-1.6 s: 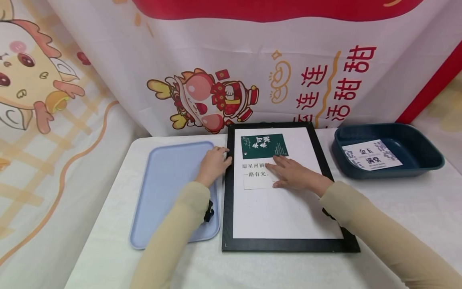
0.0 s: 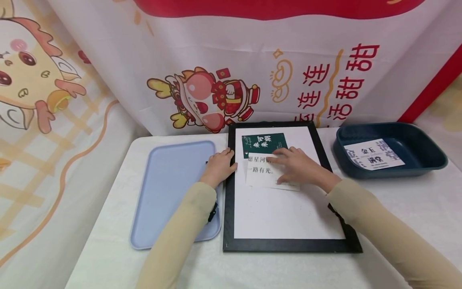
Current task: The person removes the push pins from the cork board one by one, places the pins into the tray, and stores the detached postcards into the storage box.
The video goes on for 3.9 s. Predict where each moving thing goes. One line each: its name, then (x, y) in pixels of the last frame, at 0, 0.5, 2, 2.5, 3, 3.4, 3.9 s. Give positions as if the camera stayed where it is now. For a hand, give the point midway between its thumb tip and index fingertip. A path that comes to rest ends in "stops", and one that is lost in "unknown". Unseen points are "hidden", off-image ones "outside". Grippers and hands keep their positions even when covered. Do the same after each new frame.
white postcard with black lettering: (274, 171) (283, 156) (364, 128) (387, 131) (400, 135) (402, 141) (389, 143)
right hand: (268, 170) (281, 150) (373, 121) (396, 126) (407, 130) (407, 137) (389, 140)

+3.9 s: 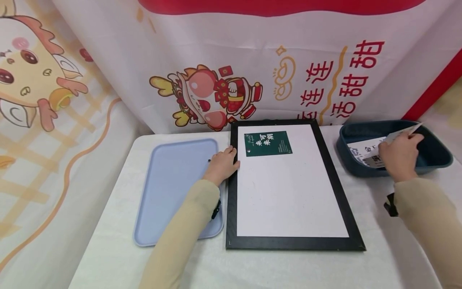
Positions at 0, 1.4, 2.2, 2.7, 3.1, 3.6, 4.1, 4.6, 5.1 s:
white postcard with black lettering: (393, 141) (371, 150) (377, 151) stops
right hand: (394, 138) (374, 153) (327, 114) (283, 135) (271, 147) (269, 150) (270, 152) unknown

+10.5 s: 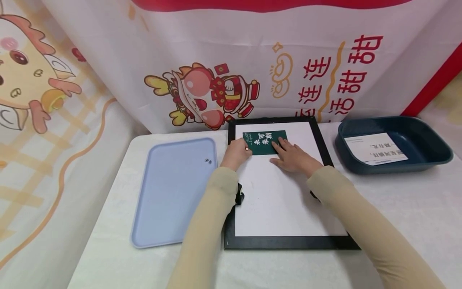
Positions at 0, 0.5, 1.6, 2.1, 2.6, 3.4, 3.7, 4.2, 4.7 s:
small push pin: (248, 149) (248, 149) (240, 141) (217, 145) (204, 151) (203, 157) stops
left hand: (244, 154) (241, 151) (236, 141) (214, 141) (201, 150) (199, 154) (200, 144) (226, 145) (234, 150)

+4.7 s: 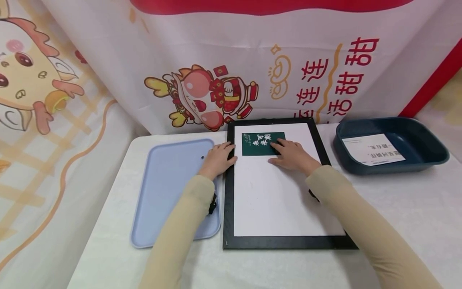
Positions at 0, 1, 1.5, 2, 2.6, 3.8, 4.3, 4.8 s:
dark green postcard: (265, 144) (266, 143) (265, 144) (266, 144) (265, 144) (267, 146) (271, 145) (278, 149)

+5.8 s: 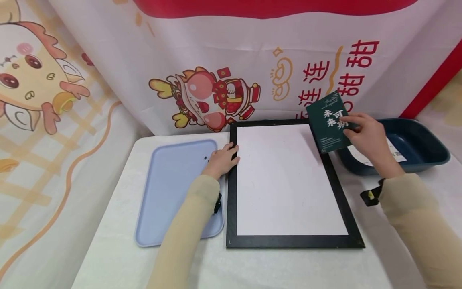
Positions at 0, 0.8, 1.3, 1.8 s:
dark green postcard: (331, 122) (390, 123) (393, 133) (385, 142)
right hand: (339, 124) (393, 125) (386, 140) (378, 146)

